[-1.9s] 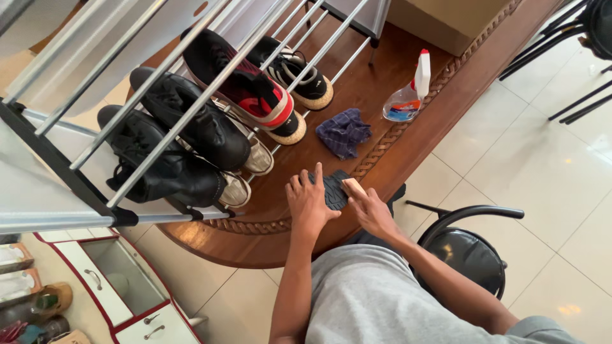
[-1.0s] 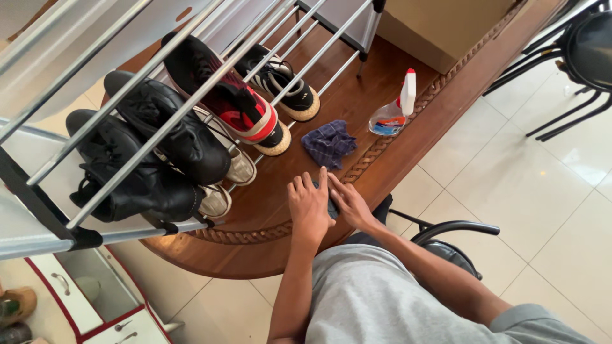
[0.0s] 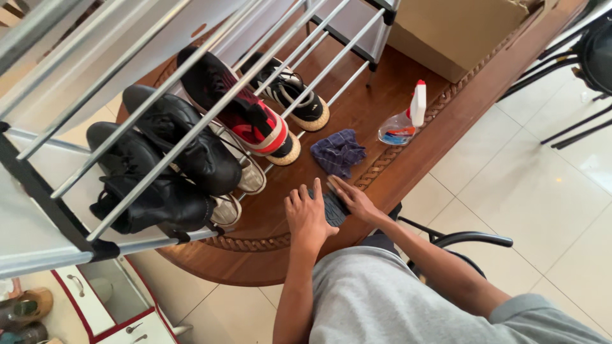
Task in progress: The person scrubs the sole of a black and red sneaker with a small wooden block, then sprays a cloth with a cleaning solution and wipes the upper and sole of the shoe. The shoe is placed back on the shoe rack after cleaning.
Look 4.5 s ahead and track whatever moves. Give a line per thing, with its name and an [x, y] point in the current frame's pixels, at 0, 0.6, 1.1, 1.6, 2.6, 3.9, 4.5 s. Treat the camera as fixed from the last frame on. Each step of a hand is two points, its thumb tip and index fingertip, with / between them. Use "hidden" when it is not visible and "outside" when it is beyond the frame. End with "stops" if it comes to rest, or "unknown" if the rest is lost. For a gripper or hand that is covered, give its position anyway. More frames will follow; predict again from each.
black and red sneaker: [331, 207] [326, 211] [319, 216] [319, 219] [319, 216] [323, 226] [327, 228]
small wooden block brush: [336, 184] [335, 186] [346, 216] [352, 210] [360, 205] [334, 190] [332, 190]
left hand: [334, 230]/[316, 178] [329, 234]/[312, 185] [326, 240]/[305, 192] [332, 241]/[305, 198] [326, 239]/[297, 197] [330, 252]/[310, 206] [330, 253]/[314, 210]
right hand: [337, 192]/[334, 175] [335, 192]/[332, 174] [346, 230]/[343, 208] [348, 219]/[349, 199] [360, 206]/[360, 191] [333, 195]/[331, 177] [328, 193]/[326, 179]

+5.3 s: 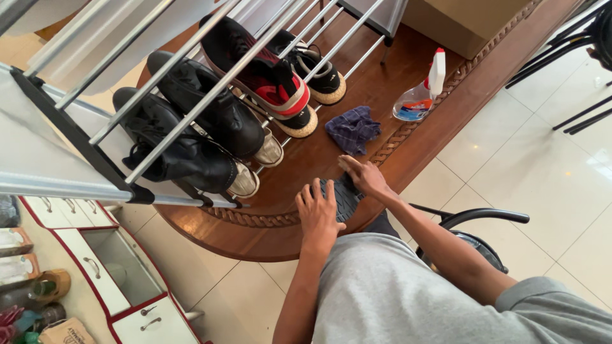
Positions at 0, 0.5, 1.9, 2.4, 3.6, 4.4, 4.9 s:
black and red sneaker: [342, 197] [342, 196] [346, 202] [340, 202] [335, 208] [333, 212] [333, 215]
small wooden block brush: [347, 165] [353, 168] [371, 192] [376, 202] [365, 184] [346, 181] [341, 186]
left hand: [342, 225]/[329, 181] [339, 226]/[329, 181] [346, 229]/[332, 181] [342, 228]/[317, 184] [332, 238]/[311, 197] [339, 235]/[319, 194] [341, 236]/[324, 193]
right hand: [344, 167]/[339, 153] [355, 174]/[351, 159] [371, 199]/[371, 182] [374, 210]/[375, 192] [365, 193]/[360, 178] [348, 192]/[338, 178] [343, 199]/[334, 184]

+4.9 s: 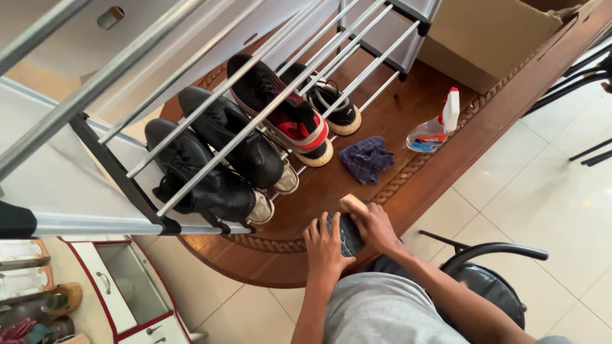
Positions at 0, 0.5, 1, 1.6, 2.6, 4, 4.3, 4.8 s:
black and red sneaker: [346, 235] [356, 236] [369, 219] [370, 211] [368, 209] [378, 219] [382, 220] [386, 226]
small wooden block brush: [354, 205] [368, 203] [383, 205] [371, 189] [365, 189] [390, 215] [389, 213] [390, 219]
left hand: [353, 258]/[338, 213] [361, 261]/[349, 213] [390, 239]/[354, 194] [392, 225]/[355, 185] [389, 225]/[332, 180] [393, 238]/[363, 195] [396, 240]/[369, 196] [398, 248]/[376, 203]
right hand: [355, 219]/[347, 203] [366, 211]/[362, 194] [385, 211]/[380, 196] [375, 200]/[367, 178] [377, 209]/[360, 191] [394, 229]/[390, 208] [387, 221]/[386, 204] [388, 226]/[387, 208]

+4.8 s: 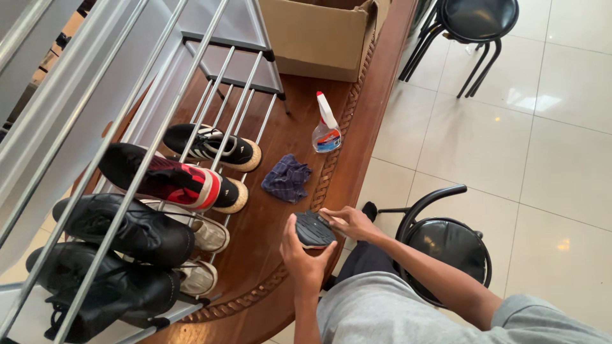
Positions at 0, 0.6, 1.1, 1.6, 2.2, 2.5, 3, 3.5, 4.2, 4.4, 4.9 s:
black and red sneaker: [314, 230] [305, 227] [301, 223] [306, 223] [305, 227] [303, 227] [300, 224] [293, 226] [286, 229] [284, 232] [277, 231]
small wooden block brush: [329, 217] [327, 215] [333, 217] [323, 208] [313, 204] [312, 200] [316, 199] [335, 214] [332, 209] [322, 200] [324, 210]
left hand: [335, 243]/[293, 215] [323, 240]/[280, 215] [320, 235]/[277, 210] [328, 236]/[287, 208] [327, 241]/[288, 213] [323, 242]/[286, 213] [321, 240]/[279, 210] [308, 244]/[267, 218] [299, 248]/[259, 221] [296, 253]/[257, 225] [291, 249]/[250, 226]
right hand: [330, 224]/[322, 208] [329, 224]/[321, 209] [337, 227]/[329, 210] [328, 221]/[319, 207] [324, 214]/[312, 201] [319, 208]/[307, 191] [324, 207]/[311, 192] [337, 218]/[331, 201] [332, 215]/[328, 197] [321, 203]/[315, 188] [330, 217]/[322, 202]

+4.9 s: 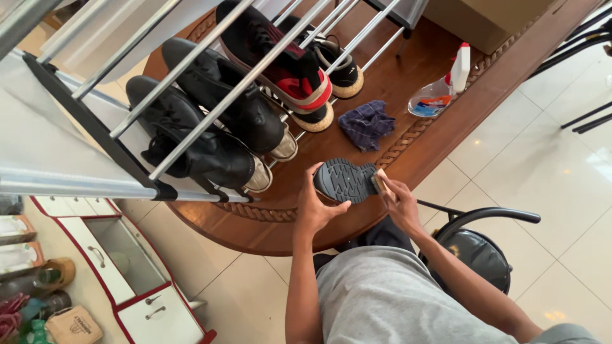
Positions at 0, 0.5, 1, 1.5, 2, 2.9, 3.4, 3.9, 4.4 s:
black and red sneaker: [345, 181] [343, 175] [348, 173] [353, 178] [355, 181] [355, 172] [357, 170] [358, 170] [360, 159]
small wooden block brush: [382, 183] [373, 172] [375, 168] [368, 157] [367, 166] [370, 172] [367, 166] [362, 152] [366, 148]
left hand: [350, 204]/[322, 163] [354, 191]/[318, 159] [362, 188]/[324, 158] [368, 197]/[330, 163] [372, 198]/[334, 164] [375, 191]/[342, 152] [380, 188]/[346, 151] [377, 189]/[344, 150] [382, 175]/[341, 142]
right hand: [384, 193]/[384, 176] [379, 185]/[373, 171] [379, 178]/[371, 162] [373, 168]/[366, 154] [372, 180]/[366, 160] [391, 197]/[365, 172] [385, 188]/[363, 170] [378, 168]/[362, 150] [380, 162]/[364, 142]

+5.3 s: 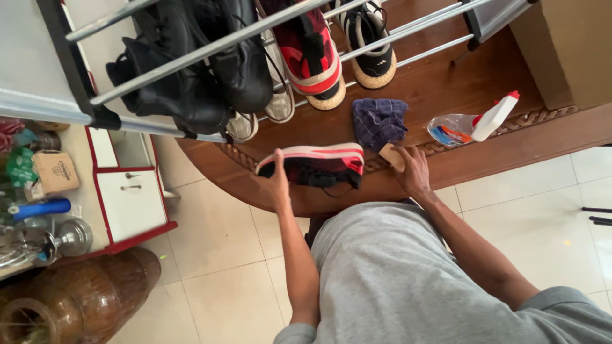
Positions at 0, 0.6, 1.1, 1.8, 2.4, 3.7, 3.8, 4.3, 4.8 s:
black and red sneaker: [312, 166] [303, 153] stops
small wooden block brush: [392, 157] [406, 151] stops
dark blue checked cloth: [379, 122] [379, 122] [374, 116] [387, 105] [433, 101] [437, 102] [438, 102] [439, 102] [430, 104]
clear spray bottle with white and red nozzle: [468, 125] [468, 125] [464, 119] [481, 114] [488, 145] [514, 138] [513, 136] [499, 121] [462, 116]
left hand: [280, 149]/[246, 171] [267, 139]/[251, 161] [349, 121]/[348, 105] [376, 106]/[368, 95] [427, 99]/[428, 78] [430, 100]/[430, 81] [430, 100]/[430, 80] [433, 99]/[434, 80] [423, 101]/[425, 82]
right hand: [393, 167]/[394, 148] [427, 161]/[432, 149] [447, 129]/[509, 101] [476, 99]/[499, 71] [464, 121]/[467, 97] [490, 114]/[493, 89] [488, 115]/[491, 90] [480, 116]/[492, 83] [446, 124]/[476, 82]

